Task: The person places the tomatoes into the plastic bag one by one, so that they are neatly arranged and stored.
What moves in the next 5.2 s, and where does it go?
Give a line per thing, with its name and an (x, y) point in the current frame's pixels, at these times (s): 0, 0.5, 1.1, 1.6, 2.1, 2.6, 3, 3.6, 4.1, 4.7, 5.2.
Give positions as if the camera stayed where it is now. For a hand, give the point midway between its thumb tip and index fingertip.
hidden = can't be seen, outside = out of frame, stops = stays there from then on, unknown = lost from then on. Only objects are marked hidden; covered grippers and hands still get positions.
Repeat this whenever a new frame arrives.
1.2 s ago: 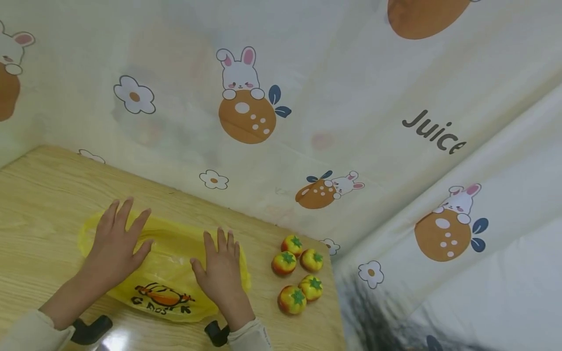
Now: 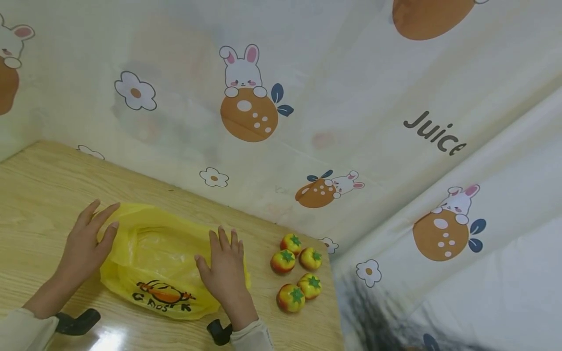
yellow plastic bag: (169, 260) (171, 263) (174, 262) (172, 257) (168, 258) (177, 265) (181, 266) (182, 264) (187, 265) (194, 267) (192, 267)
yellow-red tomato: (290, 298) (290, 298) (290, 298) (290, 298) (290, 298) (290, 298) (290, 298) (292, 297) (294, 291) (303, 274) (298, 249)
left hand: (132, 213) (135, 223) (144, 222) (152, 217) (134, 223) (137, 230) (140, 234) (140, 235) (145, 237) (152, 244) (152, 239)

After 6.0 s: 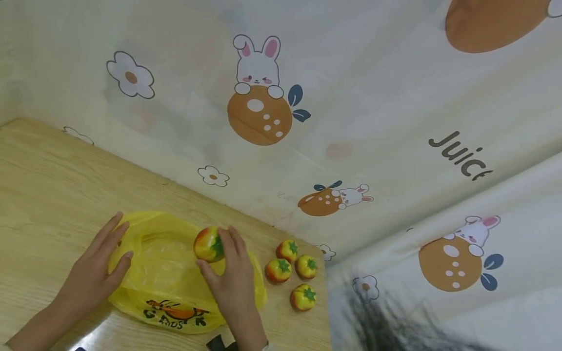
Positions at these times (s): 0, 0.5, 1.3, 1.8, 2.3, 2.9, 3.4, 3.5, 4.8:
yellow-red tomato: (210, 245) (182, 250) (164, 243) (157, 240) (165, 241) stops
yellow-red tomato: (303, 297) (303, 297) (303, 297) (303, 297) (303, 297) (304, 294) (301, 294) (302, 292) (305, 261)
right hand: (221, 241) (192, 246) (175, 238) (167, 232) (262, 262) (314, 284) (309, 286) (310, 283) (312, 254)

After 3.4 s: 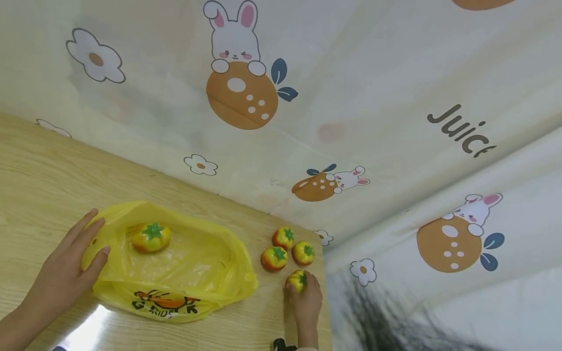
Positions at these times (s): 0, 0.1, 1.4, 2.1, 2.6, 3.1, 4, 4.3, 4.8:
yellow-red tomato: (298, 282) (299, 280) (299, 251) (278, 232) (260, 227) (225, 232) (184, 254) (185, 246) (185, 239)
left hand: (121, 232) (122, 231) (126, 232) (126, 233) (127, 233) (126, 232) (132, 227) (137, 223) (138, 224)
right hand: (306, 274) (307, 271) (306, 243) (287, 227) (269, 224) (234, 232) (192, 252) (194, 241) (195, 234)

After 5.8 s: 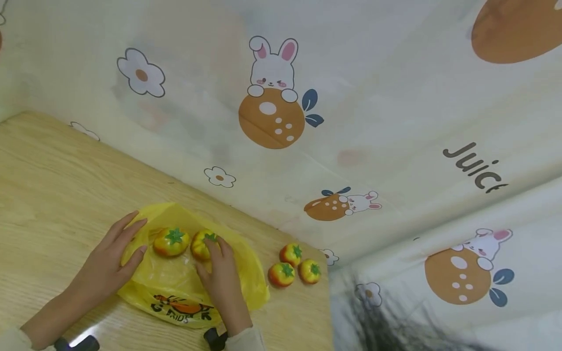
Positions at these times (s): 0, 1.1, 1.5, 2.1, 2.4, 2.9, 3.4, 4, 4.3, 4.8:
yellow-red tomato: (281, 275) (281, 275) (283, 273) (283, 275) (285, 275) (295, 269) (295, 256) (255, 248) (234, 259) (227, 267)
right hand: (215, 247) (295, 266) (292, 262) (289, 268) (292, 268) (301, 261) (300, 248) (262, 250) (243, 262) (231, 267)

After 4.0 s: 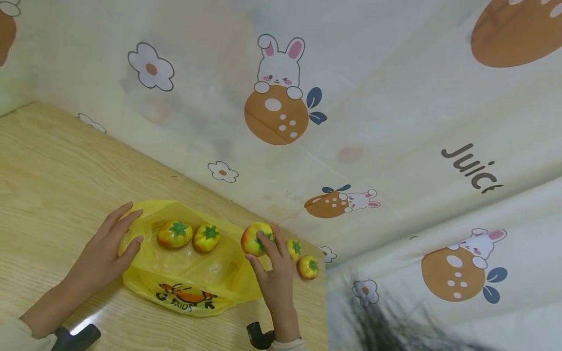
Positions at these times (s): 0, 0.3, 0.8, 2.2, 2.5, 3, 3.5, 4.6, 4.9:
yellow plastic bag: (191, 258) (192, 258) (193, 258) (198, 253) (199, 251) (200, 249) (202, 250) (206, 244) (205, 245)
yellow-red tomato: (257, 239) (237, 250) (229, 259) (233, 239) (233, 236) stops
left hand: (157, 224) (157, 223) (157, 223) (159, 226) (160, 226) (161, 226) (166, 229) (175, 213) (174, 217)
right hand: (263, 243) (244, 254) (232, 260) (243, 232) (244, 228) (243, 225) (261, 250) (315, 260) (313, 262)

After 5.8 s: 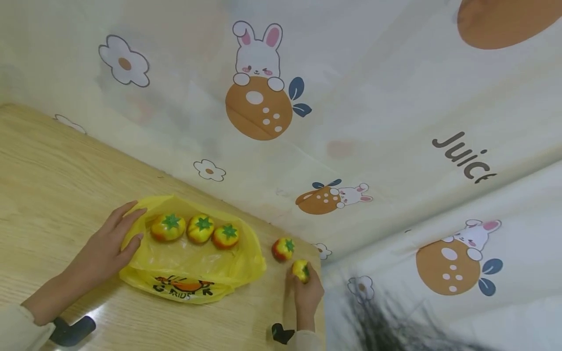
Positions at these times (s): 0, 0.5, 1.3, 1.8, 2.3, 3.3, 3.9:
yellow-red tomato: (300, 270) (301, 267) (296, 248) (276, 235) (240, 223) (176, 239) (158, 251)
right hand: (311, 264) (308, 265) (304, 251) (285, 238) (249, 230) (188, 245) (172, 254)

